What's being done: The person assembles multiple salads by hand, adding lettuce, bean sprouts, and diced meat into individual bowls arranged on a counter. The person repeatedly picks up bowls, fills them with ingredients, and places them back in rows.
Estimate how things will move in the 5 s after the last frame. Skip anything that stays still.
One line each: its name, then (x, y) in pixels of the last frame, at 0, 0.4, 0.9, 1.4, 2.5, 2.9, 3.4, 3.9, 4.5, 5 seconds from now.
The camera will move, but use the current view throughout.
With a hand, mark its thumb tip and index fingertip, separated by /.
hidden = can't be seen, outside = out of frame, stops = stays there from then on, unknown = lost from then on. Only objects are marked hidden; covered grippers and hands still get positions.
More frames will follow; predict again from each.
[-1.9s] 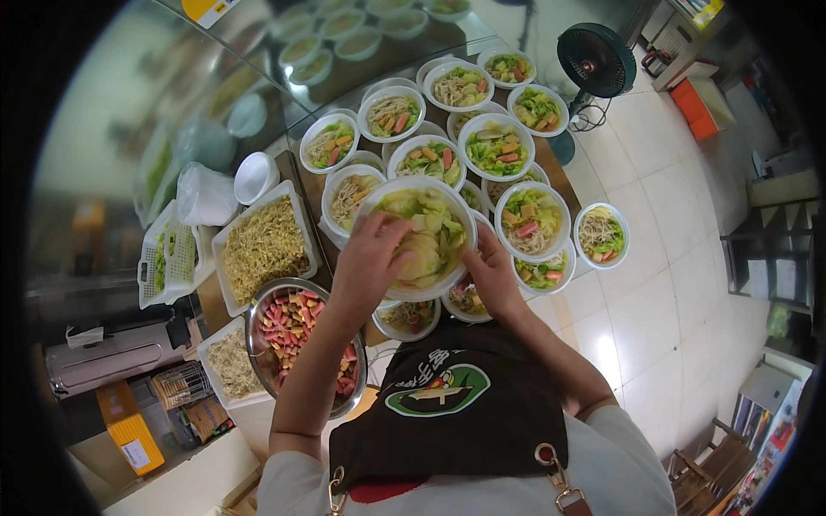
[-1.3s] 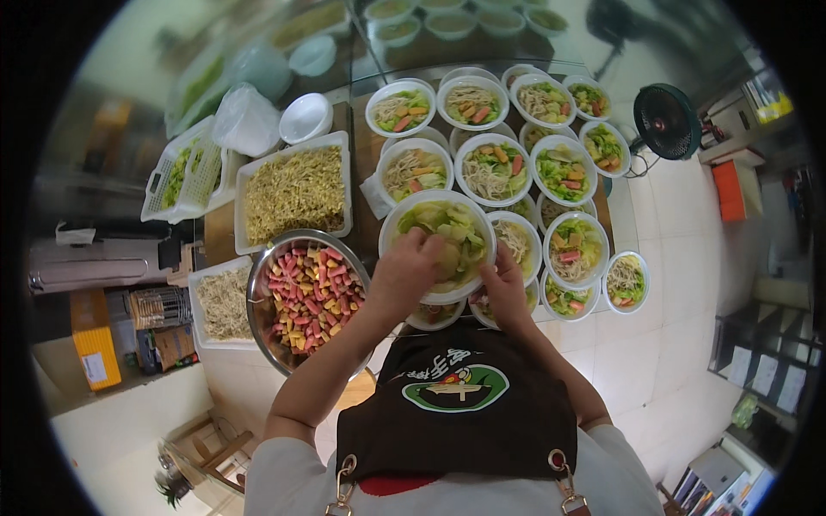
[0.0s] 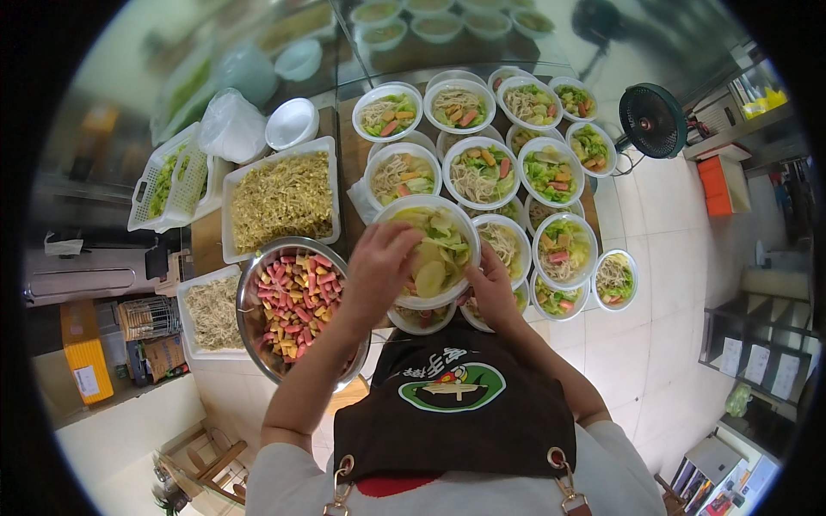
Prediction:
white salad bowl with pale lettuce: (425, 252) (418, 263) (348, 260) (290, 266) (242, 289) (239, 294) (240, 295) (256, 286) (554, 208) (615, 209)
handful of pale sprout strands: hidden hidden hidden hidden (217, 327) (239, 327) (167, 328) (241, 291) (549, 206) (611, 209)
left hand: (423, 265)/(425, 238) (389, 250)/(403, 232) (333, 254)/(331, 233) (275, 256)/(269, 240) (230, 329)/(226, 324) (251, 336)/(248, 326) (170, 331)/(166, 321) (253, 294)/(249, 267) (419, 224)/(428, 213) (353, 262)/(356, 251)
right hand: (465, 267)/(465, 237) (460, 272)/(457, 245) (411, 263)/(404, 237) (362, 262)/(356, 244) (315, 266)/(312, 253) (311, 269)/(306, 257) (301, 274)/(298, 257) (314, 274)/(308, 254) (564, 241)/(565, 225) (620, 225)/(617, 219)

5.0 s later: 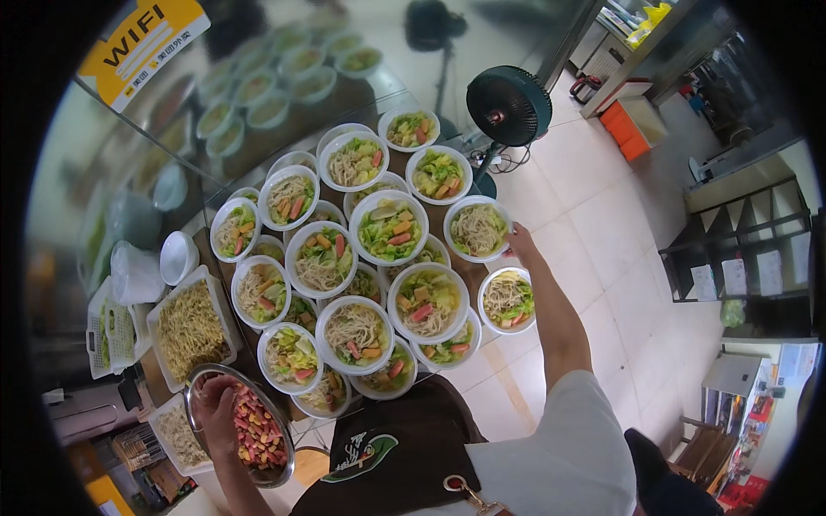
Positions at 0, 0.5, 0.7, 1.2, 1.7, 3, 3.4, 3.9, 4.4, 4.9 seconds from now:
white salad bowl with green lettuce and sausage: (439, 174) (433, 177) (452, 166) (281, 298) (184, 394) (159, 414) (158, 421) (160, 408) (277, 262) (440, 172)
handful of pale sprout strands: hidden hidden hidden hidden hidden (176, 427) (141, 445) (150, 408) (271, 261) (433, 172)
left hand: (229, 391)/(227, 382) (209, 423)/(206, 414) (210, 419)/(207, 412) (293, 309)/(294, 281) (194, 381)/(189, 367) (182, 425)/(179, 421) (140, 448)/(138, 443) (152, 408)/(149, 397) (172, 308)/(169, 301) (206, 354)/(205, 351)
right hand: (503, 235)/(500, 229) (464, 180)/(465, 181) (480, 174)/(481, 174) (374, 264)/(364, 235) (245, 353)/(235, 338) (202, 377)/(198, 366) (196, 387)/(193, 377) (196, 384)/(191, 371) (347, 268)/(344, 247) (472, 180)/(468, 174)

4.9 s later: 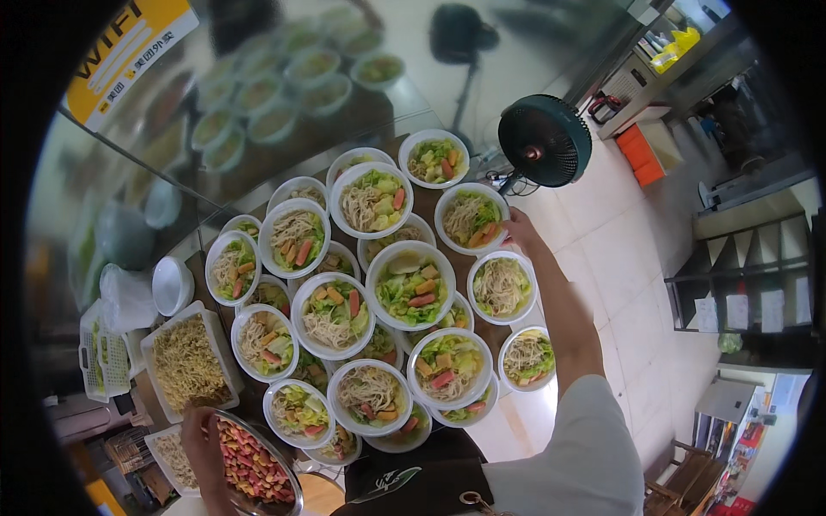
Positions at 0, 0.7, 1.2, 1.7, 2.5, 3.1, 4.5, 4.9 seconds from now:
white salad bowl with lettuce, sausage and tofu: (434, 159) (447, 135) (218, 393) (197, 459) (207, 448) (203, 456) (194, 466) (189, 472)
handful of pale sprout strands: hidden hidden hidden hidden (178, 467) (167, 476) (147, 484) (175, 478)
left hand: (212, 418)/(210, 416) (228, 479)/(225, 475) (204, 426)/(189, 406) (196, 480)/(181, 463) (183, 465)/(182, 463) (171, 486)/(163, 476) (137, 490)/(129, 481) (175, 479)/(168, 470)
right hand: (500, 222)/(495, 213) (473, 144)/(472, 142) (255, 372)/(243, 355) (207, 446)/(199, 438) (218, 439)/(213, 431) (210, 443)/(207, 437) (205, 453)/(200, 444) (201, 461)/(194, 450)

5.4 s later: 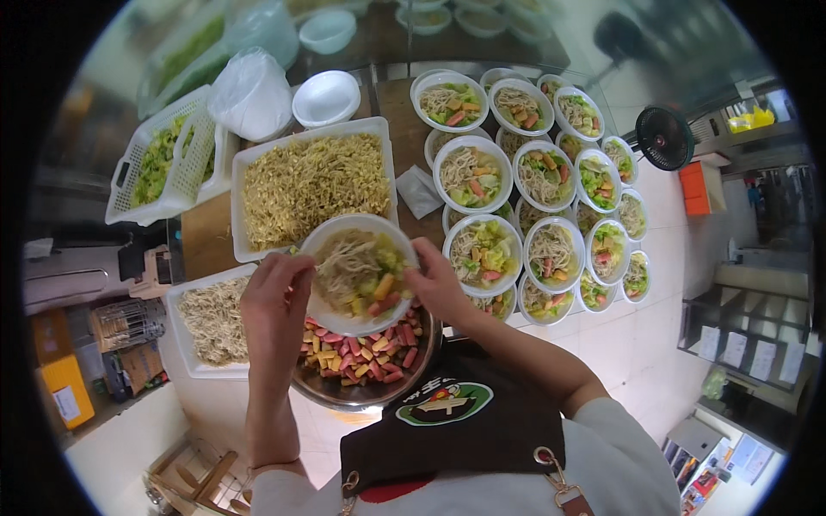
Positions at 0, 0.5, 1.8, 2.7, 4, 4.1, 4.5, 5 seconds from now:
white salad bowl with lettuce, sausage and tofu: (359, 273) (488, 245) (592, 110) (603, 111) stops
handful of pale sprout strands: (346, 264) (497, 237) (594, 108) (616, 115) hidden hidden hidden hidden
left hand: (304, 274)/(305, 261) (450, 220)/(445, 210) (412, 393)/(411, 388) (347, 307)/(347, 306) (318, 289)/(308, 289) (317, 290)/(311, 292) (290, 317)/(292, 317) (316, 306)/(315, 308)
right hand: (407, 271)/(402, 256) (533, 256)/(532, 239) (604, 125)/(603, 126) (644, 256)/(639, 260) (566, 295)/(563, 298) stops

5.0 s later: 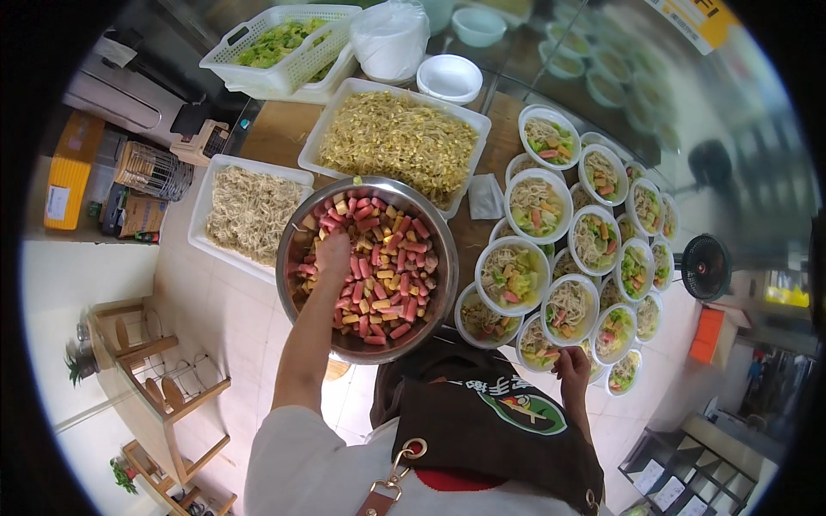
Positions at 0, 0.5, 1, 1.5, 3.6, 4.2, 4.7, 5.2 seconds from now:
left hand: (345, 244)/(342, 245) (262, 224)/(254, 211) (285, 214)/(283, 212) (298, 219)/(295, 212) (421, 294)/(415, 264) (361, 257)/(337, 244) (398, 317)/(403, 299) (352, 264)/(349, 254)
right hand: (564, 351)/(560, 353) (555, 346)/(551, 348) (553, 347)/(549, 351) (554, 348)/(550, 352) (440, 313)/(442, 314) stops

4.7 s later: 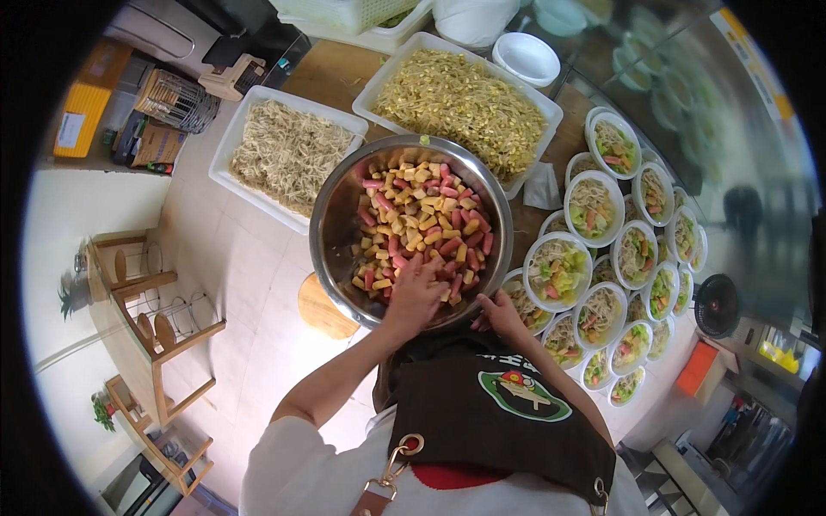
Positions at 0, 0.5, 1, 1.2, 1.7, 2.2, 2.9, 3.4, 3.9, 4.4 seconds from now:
left hand: (436, 291)/(445, 273) (394, 226)/(392, 215) outside (538, 515)/(538, 493) (406, 135)/(411, 130) (407, 136)/(405, 130) (326, 147)/(332, 118) (331, 191)/(332, 185) (292, 173)/(288, 159) (240, 122)/(241, 116)
right hand: (479, 295)/(479, 294) (478, 295)/(479, 298) (477, 299)/(476, 299) (473, 300)/(470, 299) (468, 294)/(468, 289) (510, 333)/(507, 333) (643, 325)/(653, 318) (593, 325)/(592, 320) (555, 348)/(555, 344) (534, 352)/(533, 348)

